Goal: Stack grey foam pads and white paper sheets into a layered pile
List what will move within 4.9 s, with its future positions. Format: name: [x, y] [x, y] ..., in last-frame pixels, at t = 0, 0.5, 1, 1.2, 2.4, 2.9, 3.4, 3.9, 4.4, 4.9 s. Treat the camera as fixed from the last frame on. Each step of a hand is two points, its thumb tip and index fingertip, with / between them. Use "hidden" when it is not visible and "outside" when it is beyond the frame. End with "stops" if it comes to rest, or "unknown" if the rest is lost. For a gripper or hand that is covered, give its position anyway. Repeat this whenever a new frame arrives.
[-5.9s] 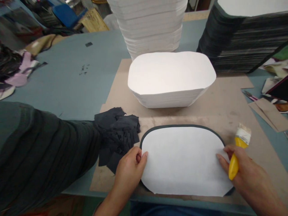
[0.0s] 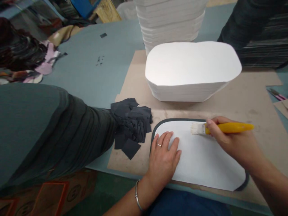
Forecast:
yellow-handled glue brush: [220, 128] [212, 138] [204, 149] [206, 159] [208, 124] [243, 142] [195, 148] [44, 166] [212, 161] [275, 160]
small dark fabric patch: [131, 148] [131, 148] [132, 151] [131, 152] [192, 129] [189, 129] [189, 129] [189, 129] hidden hidden
dark grey oval foam pad: [25, 129] [25, 129] [25, 129] [25, 129] [25, 129] [25, 129] [5, 125] [20, 146] [162, 149] [202, 159]
left hand: [179, 150]/[179, 140] [126, 151]/[125, 146] [123, 155]/[124, 153] [128, 158]/[127, 155] [185, 123]/[187, 119] [72, 156]/[82, 162] outside/[4, 178] outside [63, 154]/[106, 145] [157, 151]/[156, 152]

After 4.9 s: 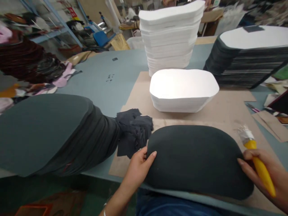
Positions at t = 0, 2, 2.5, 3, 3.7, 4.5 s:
yellow-handled glue brush: [256, 158] outside hidden hidden [160, 56] [198, 50]
dark grey oval foam pad: [198, 161] [192, 152] stops
right hand: [237, 164]/[242, 160] outside unknown

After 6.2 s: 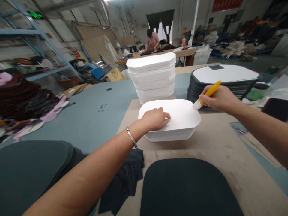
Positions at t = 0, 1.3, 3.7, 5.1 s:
yellow-handled glue brush: [207, 95] [223, 107] outside [249, 190]
white oval paper sheet: [171, 114] [169, 114] [191, 115] [193, 202]
left hand: [169, 119]/[169, 120] [190, 116]/[188, 109] unknown
right hand: [199, 99]/[205, 103] [209, 111]/[212, 109] [255, 145]/[266, 137] [232, 196]/[237, 192]

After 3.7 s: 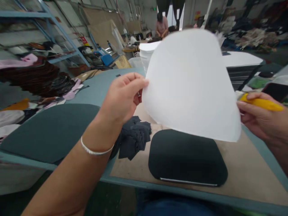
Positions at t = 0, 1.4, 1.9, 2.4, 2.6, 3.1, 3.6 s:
yellow-handled glue brush: [257, 102] [230, 149] [232, 148] [233, 147] [232, 145] [227, 146] [226, 146]
white oval paper sheet: [191, 87] [186, 153] [187, 155] [188, 155] [188, 155] [185, 154] [185, 154]
right hand: [235, 104]/[245, 100] [217, 153]/[222, 152] unknown

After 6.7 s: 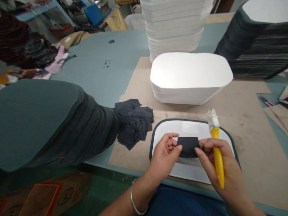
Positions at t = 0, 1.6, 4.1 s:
yellow-handled glue brush: [216, 147] hidden [286, 144]
small dark fabric patch: [188, 147] [178, 138] hidden
dark grey oval foam pad: [34, 120] [26, 116] [205, 145]
left hand: [182, 145]/[179, 137] [20, 152]/[31, 151] [155, 145]/[156, 145]

